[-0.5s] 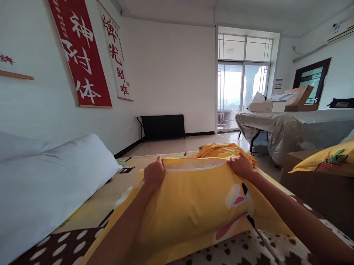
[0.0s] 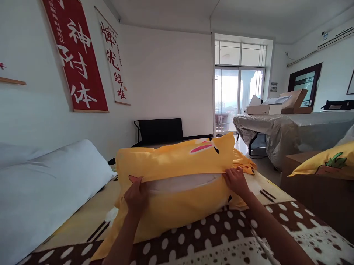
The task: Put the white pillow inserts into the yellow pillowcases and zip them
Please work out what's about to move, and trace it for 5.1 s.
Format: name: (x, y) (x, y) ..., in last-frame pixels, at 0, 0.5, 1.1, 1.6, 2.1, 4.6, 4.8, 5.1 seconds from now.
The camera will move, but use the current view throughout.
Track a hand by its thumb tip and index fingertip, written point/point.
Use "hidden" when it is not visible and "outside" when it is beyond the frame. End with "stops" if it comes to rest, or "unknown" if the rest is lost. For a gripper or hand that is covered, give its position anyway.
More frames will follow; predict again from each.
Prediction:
pillow in yellow rabbit-print pillowcase: (178, 190) (181, 188) (178, 186) (178, 181) (178, 184) (179, 181) stops
left hand: (142, 181)/(145, 176) (141, 205)/(151, 196) (239, 191)/(241, 183) (226, 183)/(232, 182) (231, 174)/(234, 178) (231, 176)/(234, 183) (231, 176)/(234, 182) (233, 176)/(235, 179)
right hand: (226, 171)/(226, 174) (234, 179)/(235, 183) (240, 180)/(243, 184) (237, 173)/(238, 176) (230, 181)/(233, 185) unknown

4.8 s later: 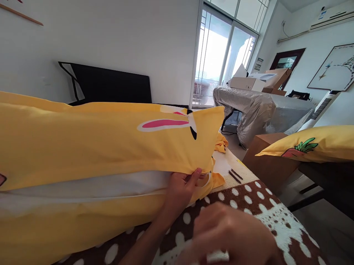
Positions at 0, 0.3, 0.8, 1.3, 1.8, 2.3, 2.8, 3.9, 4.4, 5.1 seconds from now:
left hand: (201, 170)/(204, 177) (204, 170)/(207, 173) (205, 170)/(208, 171) (209, 173)/(213, 174) (208, 182)/(214, 174) (206, 180)/(211, 181) (208, 178)/(211, 178) (204, 179)/(207, 181) (205, 180)/(208, 176) (193, 171)/(196, 171)
right hand: (201, 245)/(183, 238) (210, 170)/(214, 174) (212, 172)/(211, 178) (217, 175)/(218, 182) (215, 177)/(217, 184) (213, 180)/(214, 186) (213, 176)/(209, 177) (213, 171)/(209, 166) (209, 163)/(210, 170) (202, 170)/(196, 166)

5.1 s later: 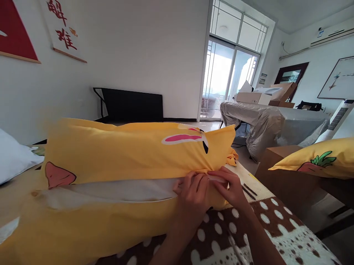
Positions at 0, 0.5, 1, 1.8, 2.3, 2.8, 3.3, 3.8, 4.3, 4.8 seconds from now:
pillow in yellow rabbit-print pillowcase: (136, 183) (136, 184) (139, 186) (141, 186) (143, 186) (147, 187) (151, 188) (134, 199) (120, 205) (116, 204)
left hand: (206, 181)/(209, 181) (199, 183)/(202, 186) (203, 187)/(207, 186) (199, 184)/(202, 180) (188, 181)/(194, 182) (175, 184)/(181, 180) (161, 187)/(167, 187) (140, 212)/(152, 206) (122, 235)/(133, 229) (98, 228)/(106, 226)
right hand: (214, 181)/(209, 176) (213, 177)/(208, 175) (210, 187)/(203, 182) (207, 182)/(200, 176) (205, 181)/(198, 176) (206, 180)/(199, 176) (206, 180)/(197, 177) (196, 195)/(185, 192) (151, 212)/(141, 218) (146, 214)/(126, 212)

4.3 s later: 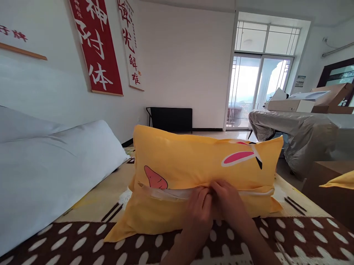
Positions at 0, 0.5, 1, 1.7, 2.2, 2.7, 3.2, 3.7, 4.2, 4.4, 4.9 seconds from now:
pillow in yellow rabbit-print pillowcase: (200, 183) (198, 181) (199, 178) (201, 178) (198, 179) (196, 179) (194, 178) (196, 180) (198, 181) (200, 182) (203, 182)
left hand: (208, 198)/(214, 196) (194, 192)/(198, 192) (184, 187)/(186, 189) (165, 181)/(168, 186) (160, 183)/(163, 188) (162, 187)/(162, 193) (163, 189)/(163, 194) (162, 190)/(163, 196) (161, 191)/(163, 198) (160, 190)/(161, 197) (155, 187)/(158, 191)
right hand: (217, 192)/(211, 194) (215, 191)/(203, 188) (215, 190)/(203, 186) (212, 187)/(202, 185) (178, 193)/(170, 193) (176, 183)/(174, 185) (181, 181)/(178, 184) (180, 188)/(171, 189) (170, 193)/(171, 192) (171, 191)/(171, 194) (174, 189)/(173, 193)

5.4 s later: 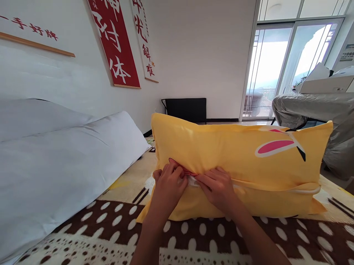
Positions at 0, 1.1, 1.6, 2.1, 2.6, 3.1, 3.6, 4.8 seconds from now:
left hand: (182, 175)/(182, 181) (179, 175)/(179, 181) (178, 178)/(180, 183) (175, 180)/(179, 184) (176, 181)/(181, 184) (174, 182)/(179, 188) (175, 182)/(181, 186) (176, 182)/(185, 185)

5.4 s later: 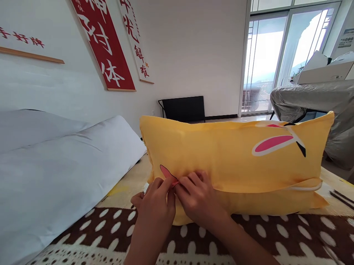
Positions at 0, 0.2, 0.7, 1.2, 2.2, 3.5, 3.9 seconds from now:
pillow in yellow rabbit-print pillowcase: (228, 172) (228, 172) (228, 172) (229, 177) (230, 176) (235, 205) hidden
left hand: (168, 188)/(175, 193) (170, 190)/(176, 196) (169, 192)/(172, 188) (168, 193)/(173, 195) (169, 198)/(169, 203) (156, 177)/(155, 187) unknown
right hand: (182, 188)/(182, 194) (180, 187)/(181, 194) (179, 188)/(179, 191) (184, 194)/(178, 190) (289, 185)/(291, 186) (307, 167)/(298, 171) unknown

